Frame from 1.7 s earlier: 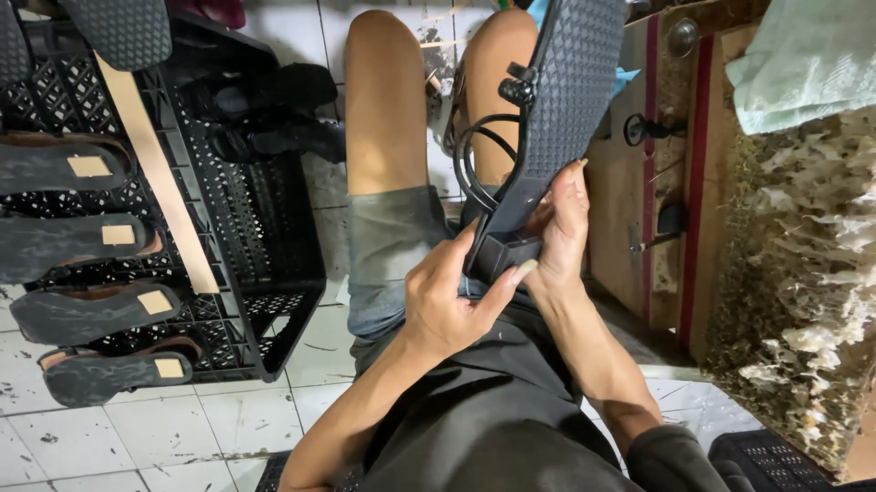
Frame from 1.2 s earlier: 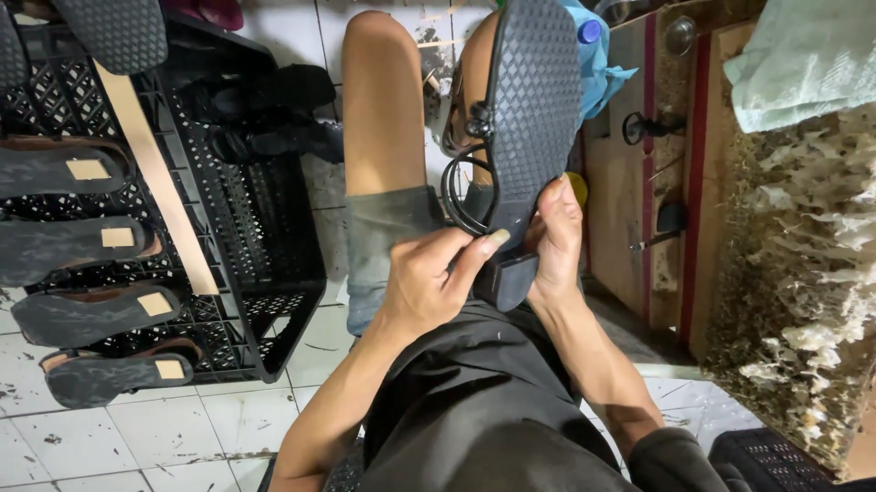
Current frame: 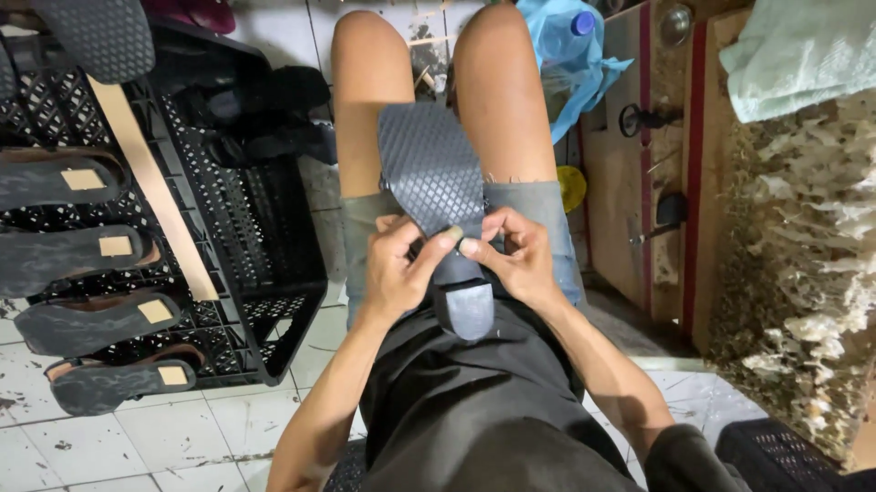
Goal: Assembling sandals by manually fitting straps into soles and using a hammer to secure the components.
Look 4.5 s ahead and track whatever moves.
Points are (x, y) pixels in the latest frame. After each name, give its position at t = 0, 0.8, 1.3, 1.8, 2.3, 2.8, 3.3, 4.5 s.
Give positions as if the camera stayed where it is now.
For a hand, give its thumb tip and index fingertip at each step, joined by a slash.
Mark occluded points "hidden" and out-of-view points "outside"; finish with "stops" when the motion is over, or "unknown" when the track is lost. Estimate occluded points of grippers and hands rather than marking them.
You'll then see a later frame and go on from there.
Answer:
black strappy heeled sandal: (443, 219) (474, 243) (453, 242) (444, 200) (453, 208) (460, 211) (457, 212) (470, 219)
flat rusty metal blade tool: hidden hidden hidden hidden (558, 171) (576, 181) (575, 207) (593, 197)
left hand: (454, 235)/(447, 243) (469, 260)/(462, 254) (422, 220)/(423, 134) (442, 185)/(439, 110) (456, 199)/(450, 118) (461, 215)/(449, 116) (467, 228)/(445, 117) (470, 209)/(455, 126)
right hand: (462, 247)/(480, 233) (476, 232)/(497, 191) (452, 174)/(474, 179) unknown

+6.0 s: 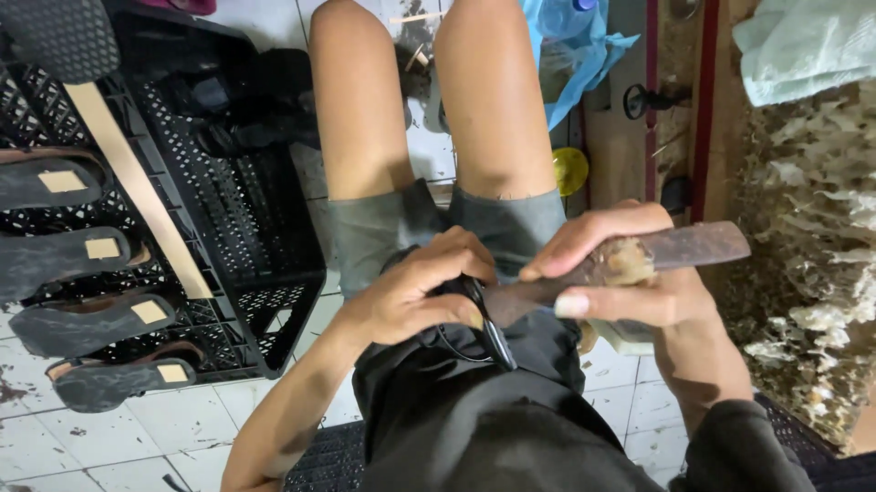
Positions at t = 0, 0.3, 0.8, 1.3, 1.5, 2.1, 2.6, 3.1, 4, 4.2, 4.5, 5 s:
black strappy heeled sandal: (475, 312) (484, 318) (455, 185) (447, 209) (453, 205) (443, 207) (438, 212) (444, 208) (448, 210) (451, 217) stops
flat rusty metal blade tool: (620, 262) (602, 241) (596, 315) (555, 339) (596, 341) (561, 292) (555, 285) (571, 290) (533, 294) (533, 291) (518, 330) (548, 258)
left hand: (482, 322)/(496, 293) (484, 316)/(494, 292) (550, 297)/(546, 259) (489, 279)/(455, 217) (495, 283)/(457, 230) (468, 292)/(441, 229) (460, 286)/(446, 236) (475, 284)/(449, 230) (475, 286)/(450, 226) (413, 242)/(419, 209) (467, 282)/(415, 165) (462, 283)/(439, 154)
right hand: (554, 306)/(540, 271) (553, 289)/(542, 259) (528, 302)/(554, 264) (497, 327)/(514, 298) (550, 339)/(561, 319) (505, 303)/(509, 281) (500, 295)/(502, 272) (519, 300)/(523, 274) (483, 314)/(493, 267) (486, 293)/(495, 272) (475, 319)/(488, 291) (498, 270)/(501, 250)

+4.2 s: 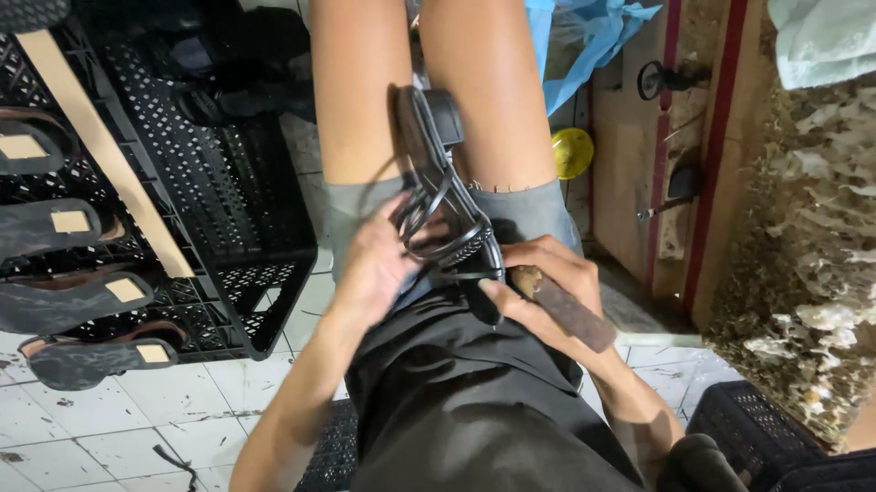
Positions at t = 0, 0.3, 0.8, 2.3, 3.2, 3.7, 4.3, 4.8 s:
flat rusty metal blade tool: (537, 287) (518, 328) (555, 253) (570, 249) (558, 204) (557, 218) (569, 206) (575, 190)
left hand: (408, 228)/(415, 191) (465, 274)/(412, 143) (460, 275)/(440, 132) (459, 273)/(433, 134) (462, 259)/(439, 126) (463, 256)/(439, 129) (456, 215)/(447, 91) (446, 210)/(442, 98)
right hand: (485, 287)/(496, 265) (472, 315)/(488, 285) (500, 263)/(503, 242) (520, 261)/(518, 241) (503, 236)/(502, 212) (500, 223)/(504, 202) (510, 216)/(513, 194) (514, 203)/(516, 176)

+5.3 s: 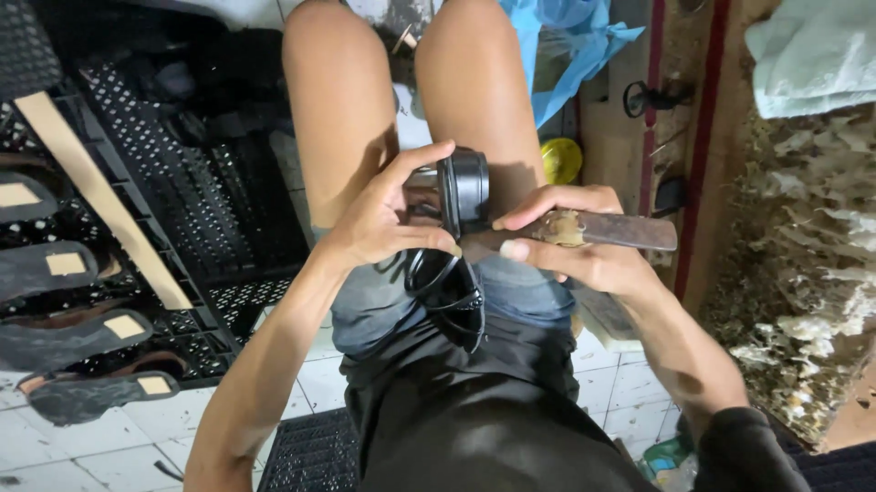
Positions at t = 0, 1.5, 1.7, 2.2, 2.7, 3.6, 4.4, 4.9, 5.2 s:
black strappy heeled sandal: (458, 249) (463, 277) (473, 294) (484, 309) (482, 291) (451, 280) (453, 258) (458, 273) (454, 273)
flat rusty metal blade tool: (565, 230) (721, 300) (716, 341) (692, 390) (680, 375) (593, 228) (541, 246) (577, 273) (559, 287)
left hand: (454, 247)/(451, 145) (496, 300)/(464, 217) (515, 322)/(489, 246) (509, 329)/(505, 252) (518, 304)/(512, 256) (423, 133)/(466, 167) (430, 122)/(463, 149) (470, 271)/(453, 161) (459, 259)/(446, 153)
right hand: (505, 251)/(507, 224) (591, 308)/(589, 274) (611, 342)/(611, 304) (569, 410)/(566, 376) (567, 380)/(567, 341) (522, 210)/(517, 197) (494, 225)/(485, 211) (531, 263)/(523, 246) (519, 277)/(508, 256)

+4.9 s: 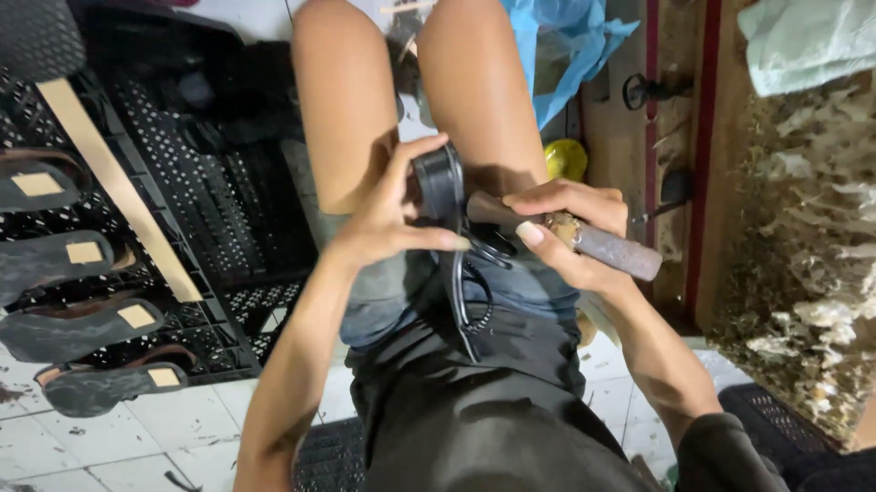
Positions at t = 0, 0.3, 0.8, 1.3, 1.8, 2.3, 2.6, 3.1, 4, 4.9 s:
black strappy heeled sandal: (452, 246) (448, 248) (445, 242) (419, 243) (367, 259) (391, 156) (444, 147) (450, 145) (443, 148) (433, 129)
flat rusty metal blade tool: (564, 231) (548, 249) (539, 245) (542, 247) (532, 239) (527, 250) (572, 220) (561, 188) (575, 200) (554, 152)
left hand: (463, 243)/(444, 137) (452, 234)/(438, 132) (452, 230)/(438, 125) (455, 219)/(430, 123) (402, 218)/(425, 187) (422, 196)/(425, 170) (444, 202)/(439, 158) (456, 208)/(446, 158) (432, 244)/(434, 161) (438, 155)/(447, 174)
right hand: (518, 224)/(511, 208) (508, 241)/(498, 222) (501, 238)/(490, 221) (491, 249)/(492, 212) (482, 263)/(483, 212) (475, 258)/(495, 220) (523, 228)/(523, 200) (509, 200)/(507, 186) (518, 197)/(517, 176) (502, 133)/(505, 115)

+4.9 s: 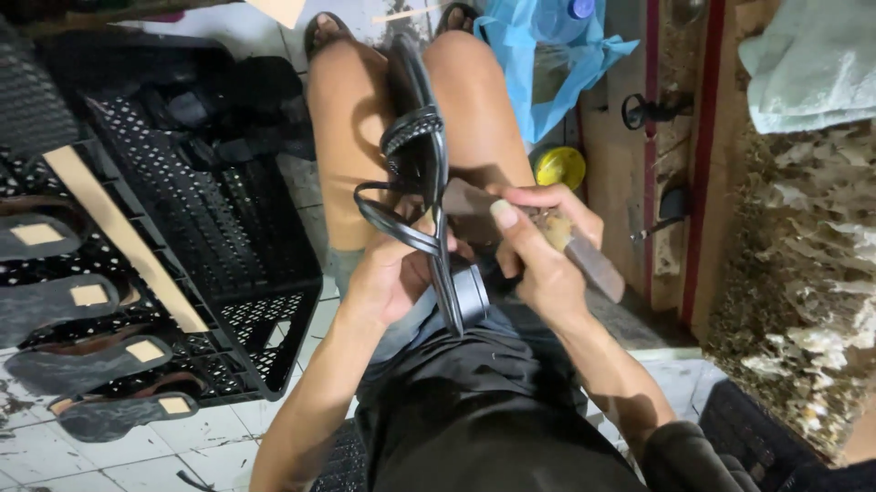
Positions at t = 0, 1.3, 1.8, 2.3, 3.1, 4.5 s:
black strappy heeled sandal: (428, 184) (412, 157) (474, 137) (500, 150) (453, 229) (494, 291)
left hand: (435, 213)/(444, 227) (429, 201)/(443, 184) (464, 246)/(455, 224) (479, 239)/(474, 246) (478, 266)/(336, 190) (476, 269)/(453, 245)

